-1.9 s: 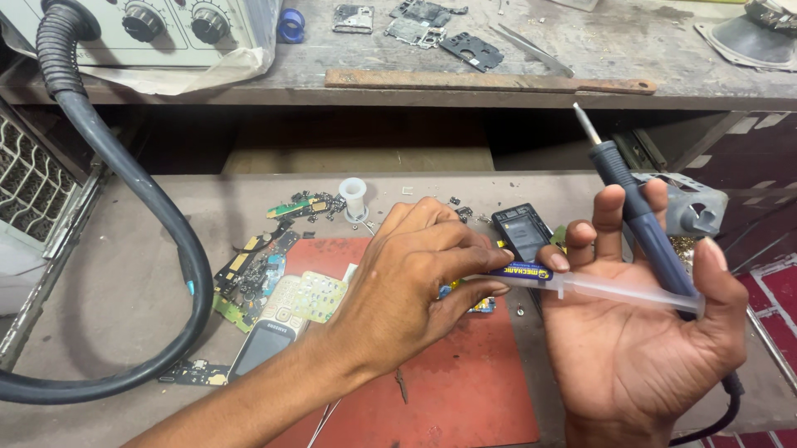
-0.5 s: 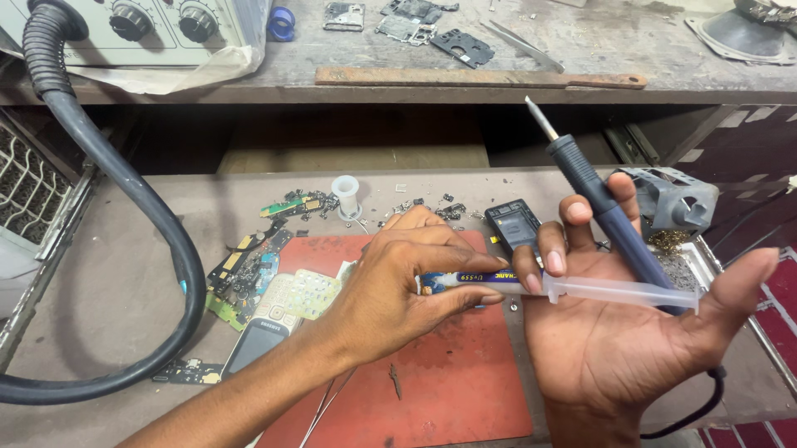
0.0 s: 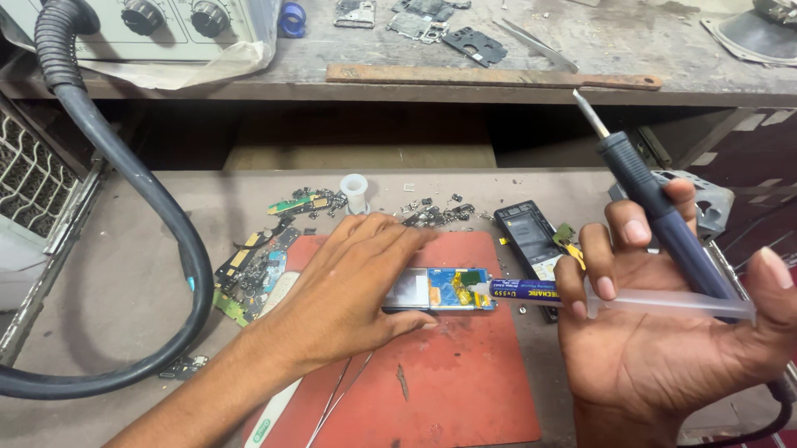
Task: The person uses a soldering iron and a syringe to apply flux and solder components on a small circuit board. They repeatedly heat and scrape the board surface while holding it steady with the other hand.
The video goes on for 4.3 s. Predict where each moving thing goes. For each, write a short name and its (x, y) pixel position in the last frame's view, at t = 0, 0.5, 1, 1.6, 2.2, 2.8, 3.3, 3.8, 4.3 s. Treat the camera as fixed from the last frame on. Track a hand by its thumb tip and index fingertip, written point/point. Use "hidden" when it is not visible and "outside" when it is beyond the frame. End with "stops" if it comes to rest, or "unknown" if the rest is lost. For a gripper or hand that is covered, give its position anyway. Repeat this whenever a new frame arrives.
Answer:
blue soldering iron: (664, 221) (645, 225) (657, 225) (670, 228) stops
flux syringe with blue label: (598, 296) (583, 304) (586, 300) (591, 301) stops
left hand: (430, 328)/(431, 238) (429, 322)/(433, 260) (433, 329)/(433, 267) stops
right hand: (779, 275)/(669, 218) (746, 277)/(652, 225) (754, 278)/(666, 227) (758, 281)/(674, 230) (758, 280)/(676, 234) (767, 277)/(677, 232) (768, 274)/(679, 237) stops

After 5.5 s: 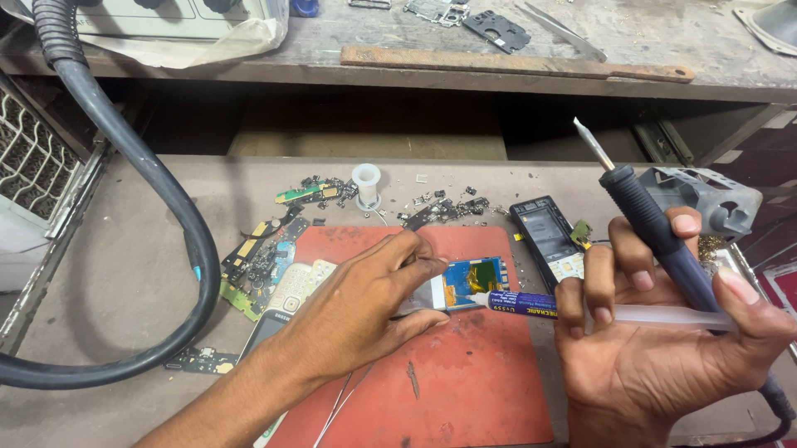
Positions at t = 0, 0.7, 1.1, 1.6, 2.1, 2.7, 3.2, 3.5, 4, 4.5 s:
blue soldering iron: (666, 248) (654, 253) (650, 256) (643, 254) (640, 252) (645, 253) (642, 249) (643, 251) (647, 255) (653, 255)
flux syringe with blue label: (590, 310) (581, 314) (576, 316) (569, 312) (564, 309) (565, 307) (564, 304) (565, 306) (568, 311) (571, 314)
blue phone circuit board with display: (438, 285) (431, 287) (428, 289) (421, 289) (418, 289) stops
left hand: (441, 329)/(443, 268) (433, 328)/(435, 270) (429, 331)/(432, 270) (422, 332)/(425, 272) (419, 333)/(422, 272) (419, 334)/(422, 273) (419, 331)/(422, 270) stops
right hand: (748, 291)/(673, 259) (740, 287)/(661, 259) (735, 289)/(658, 261) (730, 283)/(651, 260) (718, 276)/(644, 255) (721, 277)/(648, 253) (720, 271)/(649, 251) (719, 274)/(645, 252) (728, 281)/(648, 259) (730, 290)/(657, 259)

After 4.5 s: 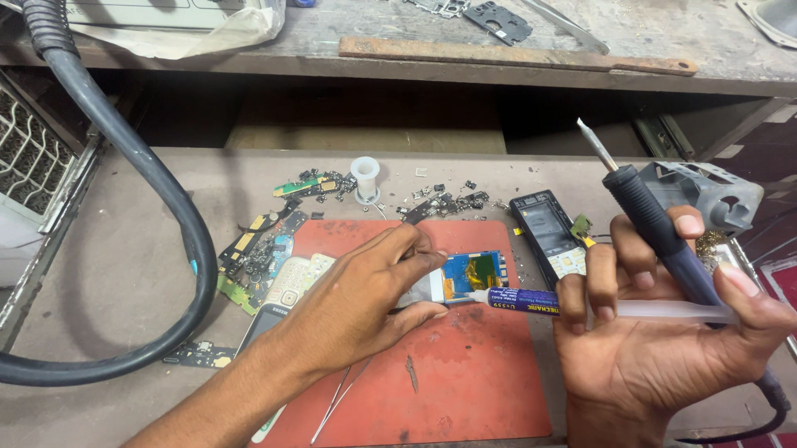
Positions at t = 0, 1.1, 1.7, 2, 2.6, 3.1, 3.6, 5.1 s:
blue soldering iron: (673, 250) (673, 240) (671, 242) (713, 258) (703, 288) (708, 323) (670, 312) (635, 314)
flux syringe with blue label: (592, 306) (592, 295) (589, 293) (609, 296) (610, 319) (591, 327) (559, 349) (562, 323)
blue phone circuit board with display: (438, 277) (436, 275) (426, 270) (421, 263) (414, 260) (414, 257) stops
left hand: (439, 320)/(441, 263) (437, 319)/(439, 258) (427, 308)/(430, 250) (424, 296)/(431, 218) (414, 290)/(423, 210) (416, 288)/(425, 205) (415, 289)/(424, 209) (414, 285)/(420, 201)
right hand: (748, 284)/(675, 254) (762, 258)/(678, 244) (768, 271)/(674, 244) (781, 310)/(712, 262) (702, 344)/(709, 284) (638, 356)/(712, 312) (587, 364)/(669, 297) (666, 307)/(609, 265)

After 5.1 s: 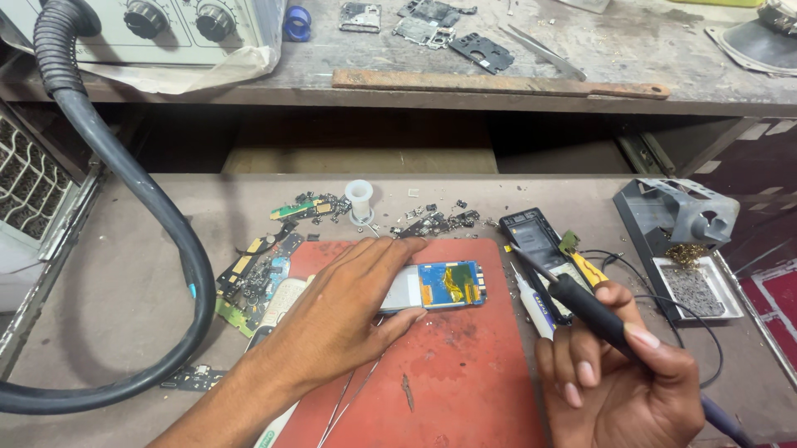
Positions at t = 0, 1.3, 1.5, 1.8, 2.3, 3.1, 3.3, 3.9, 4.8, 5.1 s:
blue soldering iron: (626, 342) (793, 316) outside outside (795, 317) outside (784, 311) outside outside outside
blue phone circuit board with display: (416, 286) (388, 271) stops
left hand: (420, 318)/(423, 240) (483, 342)/(496, 245) (568, 355)/(577, 246) (680, 332)/(675, 219) (662, 273)/(673, 192) (670, 275)/(673, 193) (670, 273)/(673, 191) (682, 271)/(676, 189) (673, 272)/(674, 183) (639, 234)/(668, 173)
right hand: (653, 336)/(601, 296) (762, 293)/(777, 301) (777, 288)/(783, 296) (774, 286)/(783, 295) (756, 276)/(761, 282) (769, 279)/(775, 284) (751, 276)/(747, 282) (786, 268)/outside (774, 274)/(777, 280) outside

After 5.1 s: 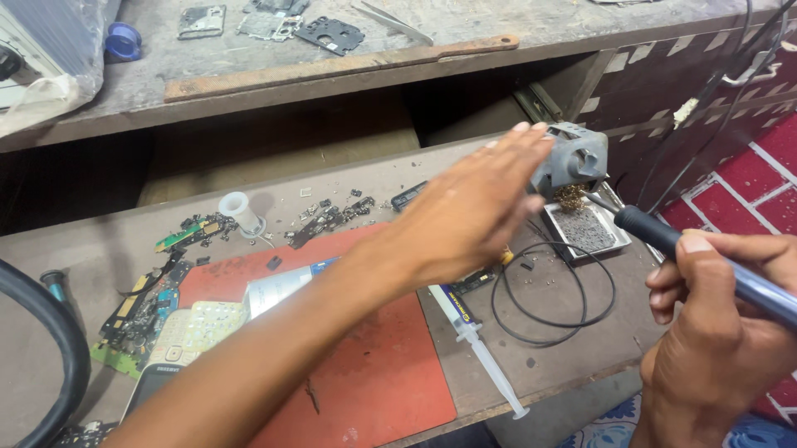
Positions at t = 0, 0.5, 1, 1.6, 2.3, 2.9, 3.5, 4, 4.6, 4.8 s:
blue soldering iron: (704, 255) (515, 279) (434, 285) (457, 302) (433, 330) (435, 329) (441, 324) (436, 324) (427, 324) (431, 317)
blue phone circuit board with display: (293, 285) (293, 285) (307, 283) (307, 283) (295, 284) (301, 283) (313, 284) (313, 287) (304, 289) (305, 289)
left hand: (531, 202)/(543, 141) (318, 245)/(298, 232) (308, 327)/(295, 253) (308, 322)/(302, 258) (299, 317)/(299, 257) (304, 320)/(296, 248) (277, 315)/(292, 245) (265, 324)/(290, 262) (287, 320)/(289, 266) (291, 321)/(288, 272)
right hand: (693, 240)/(695, 250) (493, 261)/(487, 256) (406, 268)/(400, 269) (429, 278)/(429, 294) (412, 319)/(423, 310) (414, 320)/(427, 303) (422, 312)/(435, 298) (419, 315)/(432, 297) (408, 318)/(414, 290) (410, 312)/(414, 285)

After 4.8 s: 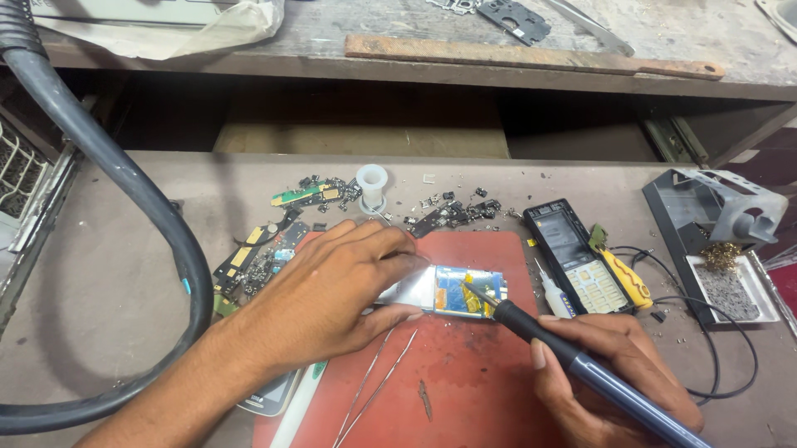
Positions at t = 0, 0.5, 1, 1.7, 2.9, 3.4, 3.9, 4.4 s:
blue soldering iron: (568, 355) (573, 346) (560, 353) (557, 354) (554, 353) (547, 353) stops
right hand: (540, 342)/(553, 316) (550, 328)/(560, 328) (540, 336)/(553, 332) (535, 337)/(548, 333) (530, 334)/(543, 330) (525, 337)/(537, 332) stops

